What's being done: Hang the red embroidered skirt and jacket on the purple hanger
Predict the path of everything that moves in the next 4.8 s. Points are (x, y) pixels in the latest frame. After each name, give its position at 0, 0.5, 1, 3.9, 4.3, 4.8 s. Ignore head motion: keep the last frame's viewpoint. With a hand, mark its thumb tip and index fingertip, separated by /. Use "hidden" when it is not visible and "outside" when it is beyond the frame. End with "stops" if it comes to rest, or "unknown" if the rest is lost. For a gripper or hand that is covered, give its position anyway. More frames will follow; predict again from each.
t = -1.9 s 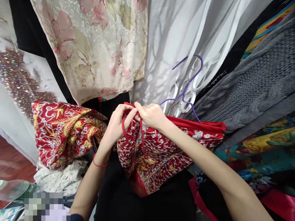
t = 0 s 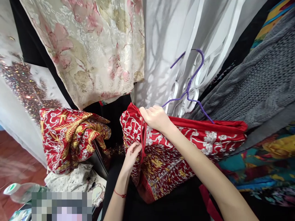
purple hanger: (188, 93) (188, 93) (190, 92) (182, 94) stops
left hand: (143, 145)/(142, 148) (141, 143)/(139, 146) (145, 144)/(142, 147) (138, 146)/(140, 150) (137, 145)/(140, 147) (139, 128)/(141, 123)
right hand: (138, 113)/(140, 111) (138, 112)/(139, 111) (138, 114)/(139, 112) (138, 138)/(132, 144) (140, 124)/(140, 130) (143, 130)/(139, 131)

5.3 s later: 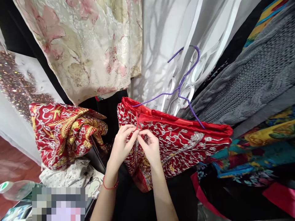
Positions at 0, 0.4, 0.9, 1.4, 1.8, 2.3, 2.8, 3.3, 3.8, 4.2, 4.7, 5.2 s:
left hand: (137, 132)/(139, 131) (136, 132)/(139, 128) (134, 124)/(134, 125) (140, 120)/(136, 121) (134, 121)/(129, 116) (132, 121)/(125, 118) (134, 121)/(130, 119) (135, 124)/(138, 120) (108, 154)/(109, 163) (129, 128)/(131, 124) (128, 116)/(132, 118) (126, 118)/(131, 119)
right hand: (137, 134)/(137, 136) (137, 120)/(136, 127) (137, 126)/(132, 130) (138, 129)/(133, 133) (136, 125)/(136, 127) (135, 123)/(134, 124) (138, 123)/(136, 121) (139, 124)/(140, 124) (145, 121)/(146, 121) (135, 124)/(137, 123) (148, 117)/(146, 118) (140, 123)/(139, 124)

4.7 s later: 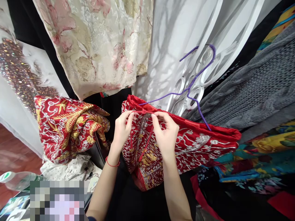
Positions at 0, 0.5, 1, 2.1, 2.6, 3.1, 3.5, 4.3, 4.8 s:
red embroidered skirt: (177, 144) (178, 142) (169, 147) (176, 143) (175, 143) (176, 141) (176, 140) (167, 143) (168, 141)
left hand: (134, 113)/(137, 115) (130, 116)/(136, 117) (149, 132)/(144, 128) (130, 106)/(131, 110) (135, 107)/(133, 111) (137, 111)/(137, 114) (138, 111)/(136, 114) (127, 105)/(128, 104) (127, 107)/(132, 98)
right hand: (155, 116)/(153, 117) (146, 121)/(145, 122) (145, 124)/(137, 123) (154, 119)/(153, 120) (152, 116)/(151, 123) (149, 116)/(150, 120) (150, 116)/(152, 121) (159, 116)/(159, 120) (180, 136)/(177, 132)

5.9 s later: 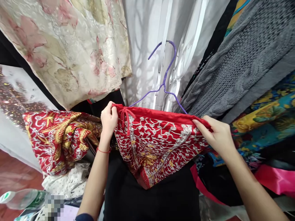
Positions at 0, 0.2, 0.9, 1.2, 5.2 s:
red embroidered skirt: (154, 141) (153, 143) (152, 143) (149, 150) (166, 151)
red and gold embroidered jacket: (60, 140) (60, 140) (37, 162) (57, 144) (109, 134)
purple hanger: (164, 85) (163, 85) (163, 85) (161, 91) (165, 85)
left hand: (114, 107)/(116, 112) (113, 108)/(116, 111) (72, 151)/(48, 137) (60, 174)/(48, 167) (128, 120)/(106, 126)
right hand: (194, 121)/(205, 131) (193, 121)/(204, 131) (192, 128)/(194, 129) (167, 131)/(176, 118) (137, 93)/(135, 89)

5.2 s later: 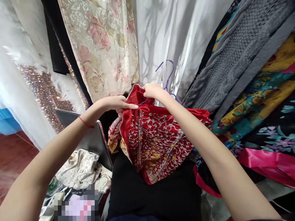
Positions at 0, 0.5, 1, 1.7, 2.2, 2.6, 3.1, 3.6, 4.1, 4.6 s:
red and gold embroidered jacket: (124, 123) (130, 129) (136, 127) (138, 132) (138, 133) (139, 131) (137, 125) (130, 118) (127, 119) (203, 115)
left hand: (140, 111)/(124, 114) (147, 102)/(139, 107) (157, 94)/(150, 101) (167, 100)/(163, 102) (170, 99)/(159, 100) unknown
right hand: (146, 94)/(144, 92) (150, 96)/(144, 96) (171, 102)/(171, 109) (162, 102)/(167, 109) (168, 112)/(173, 114) (200, 89)/(191, 92) (185, 103)/(192, 113) (186, 111)/(184, 117) (189, 121)/(185, 120) (237, 99)/(235, 108)

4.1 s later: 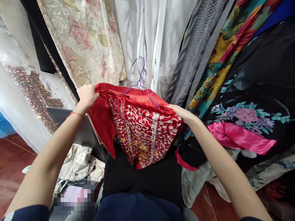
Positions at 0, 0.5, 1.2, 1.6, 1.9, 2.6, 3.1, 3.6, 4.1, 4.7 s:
red and gold embroidered jacket: (111, 110) (171, 102) (165, 105) (153, 101) (160, 102) (151, 124) (148, 122) (146, 123) (142, 121) (145, 125)
left hand: (98, 92)/(93, 91) (114, 90)/(110, 87) (137, 104)/(137, 102) (164, 109)/(160, 111) (163, 98)/(161, 100) (150, 120)/(149, 123) (140, 111)/(141, 114) (141, 149)/(140, 150) (128, 132)/(127, 134) (137, 143)/(133, 142)
right hand: (161, 108)/(159, 108) (185, 86)/(186, 93) (173, 109)/(177, 107) (174, 109)/(177, 107) (181, 101)/(179, 105) (165, 93)/(165, 97) (162, 95)/(165, 100) (164, 103)/(164, 105) (160, 109)/(162, 111) (168, 121)/(174, 115)

